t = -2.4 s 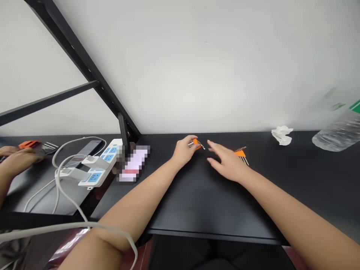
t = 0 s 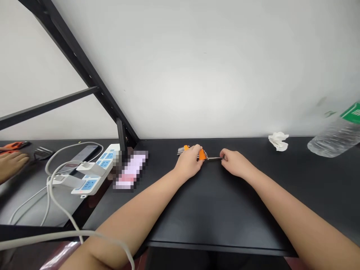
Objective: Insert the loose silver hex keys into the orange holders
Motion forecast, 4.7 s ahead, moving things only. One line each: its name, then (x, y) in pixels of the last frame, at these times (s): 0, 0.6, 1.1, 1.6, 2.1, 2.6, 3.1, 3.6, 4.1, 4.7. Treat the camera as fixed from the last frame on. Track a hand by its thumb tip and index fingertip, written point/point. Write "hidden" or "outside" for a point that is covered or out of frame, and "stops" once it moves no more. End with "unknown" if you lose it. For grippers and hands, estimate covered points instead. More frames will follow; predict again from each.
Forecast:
largest silver hex key: (214, 158) (213, 162) (212, 167) stops
long silver hex key: hidden (212, 157) (216, 154) (218, 160) (214, 165) stops
medium silver hex key: hidden hidden hidden hidden hidden (213, 156) (217, 161) (216, 162) (216, 163) hidden
right hand: (224, 161)/(222, 159) (214, 165)/(209, 158) (223, 159)/(217, 155) (226, 160)/(224, 159) (219, 164)/(217, 160) (216, 159)/(211, 157) (225, 160)/(221, 159) (212, 159)/(208, 156) (221, 155)/(216, 152) (224, 158)/(219, 158)

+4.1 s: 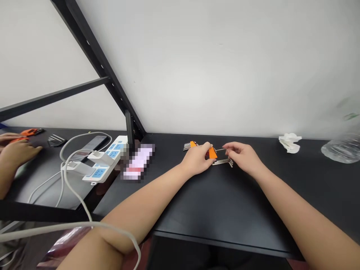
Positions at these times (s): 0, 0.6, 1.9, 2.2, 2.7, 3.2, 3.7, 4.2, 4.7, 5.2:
medium silver hex key: (221, 150) (223, 158) hidden hidden hidden hidden hidden hidden hidden hidden
small silver hex key: hidden hidden hidden hidden hidden (221, 152) (227, 154) (224, 159) hidden hidden
smallest silver hex key: hidden hidden hidden hidden hidden hidden hidden hidden (220, 152) (229, 153)
left hand: (214, 160)/(213, 151) (214, 159)/(213, 147) (215, 159)/(214, 147) (215, 159)/(214, 146) (215, 160)/(215, 147) (219, 162)/(219, 153) (214, 161)/(215, 149) (215, 162)/(215, 150) (218, 165)/(219, 156) (214, 161)/(214, 150)
right hand: (227, 152)/(223, 149) (231, 155)/(225, 156) (236, 155)/(231, 153) (235, 159)/(230, 159) (227, 158)/(223, 155) (222, 155)/(217, 152) (236, 154)/(231, 152) (233, 156)/(227, 157) (221, 156)/(218, 151) (237, 153)/(232, 153)

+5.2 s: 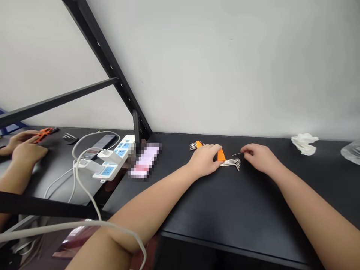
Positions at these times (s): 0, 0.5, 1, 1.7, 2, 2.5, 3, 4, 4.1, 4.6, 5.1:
orange hex key holder: (221, 154) (220, 154) (220, 153) (217, 149) (217, 151) (219, 152) (219, 153) (220, 154) (220, 153) stops
largest silver hex key: (228, 166) (228, 166) (228, 166) (230, 169) (230, 155) (232, 154) (231, 154) (227, 159) (226, 160) hidden hidden
smallest silver hex key: (237, 154) (232, 158) (232, 159) hidden hidden hidden hidden hidden hidden hidden hidden
left hand: (223, 162)/(223, 150) (223, 160)/(222, 148) (222, 160)/(222, 147) (219, 155)/(217, 142) (221, 158)/(217, 145) (223, 159)/(218, 147) (223, 160)/(219, 148) (221, 160)/(221, 148) (221, 159)/(221, 147) (220, 158)/(219, 152) (220, 156)/(218, 153)
right hand: (247, 153)/(241, 153) (242, 158)/(236, 160) (242, 160)/(235, 160) (241, 167)/(240, 168) (241, 154)/(237, 157) (243, 153)/(238, 154) (243, 153)/(239, 154) (231, 159)/(231, 162) (238, 162)/(237, 165) (239, 163)/(236, 166) (241, 166)/(241, 168)

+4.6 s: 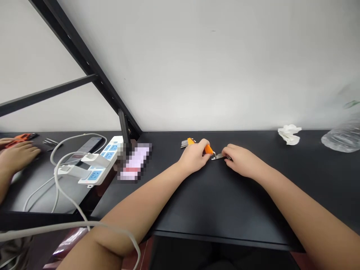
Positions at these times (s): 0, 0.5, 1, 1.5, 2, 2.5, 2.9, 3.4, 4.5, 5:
orange hex key holder: (209, 149) (208, 149) (209, 151) (211, 152) (212, 153) (207, 150) (206, 151) (209, 153) (212, 157) (210, 153)
left hand: (210, 154)/(209, 149) (210, 152)/(208, 150) (212, 153)/(210, 151) (215, 156)/(213, 154) (212, 159)/(215, 147) (207, 155)/(208, 135) (205, 154)/(206, 136) (208, 157)/(212, 140) (211, 159)/(215, 148) (209, 156)/(211, 144)
right hand: (229, 158)/(226, 160) (230, 160)/(230, 162) (228, 153)/(225, 156) (216, 152)/(217, 155) (215, 151)/(218, 156) (224, 154)/(222, 157) (230, 162)/(230, 165) (226, 163)/(225, 163) (213, 154)/(218, 159) (213, 157)/(213, 158)

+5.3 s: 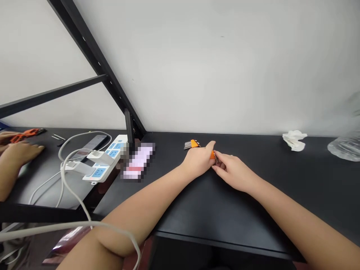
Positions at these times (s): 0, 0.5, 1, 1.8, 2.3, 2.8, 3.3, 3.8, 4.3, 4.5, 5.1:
left hand: (211, 159)/(213, 142) (212, 157)/(213, 147) (213, 155)/(212, 144) (212, 156)/(215, 144) (216, 158)/(222, 147) (209, 155)/(215, 145) (212, 157)/(217, 145) (211, 157)/(219, 146) (212, 157)/(219, 145) (212, 157)/(220, 145) (215, 159)/(223, 148)
right hand: (215, 165)/(214, 165) (236, 159)/(232, 160) (235, 158)/(232, 161) (230, 162)/(229, 161) (221, 153)/(226, 157) (231, 154)/(229, 155) (234, 157)/(230, 159) (232, 167)/(232, 166) (231, 164)/(230, 163) (230, 160)/(230, 160) (220, 151)/(223, 156)

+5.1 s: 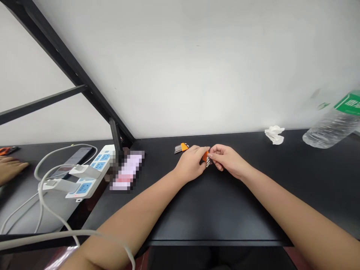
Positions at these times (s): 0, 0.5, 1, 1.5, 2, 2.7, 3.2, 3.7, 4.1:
right hand: (208, 153)/(212, 157) (219, 154)/(217, 155) (224, 161)/(224, 161) (219, 163)/(215, 159) (218, 160)/(216, 158) (217, 158)/(216, 157) (212, 152)/(216, 154) (208, 151)/(213, 158) (208, 159)/(213, 164)

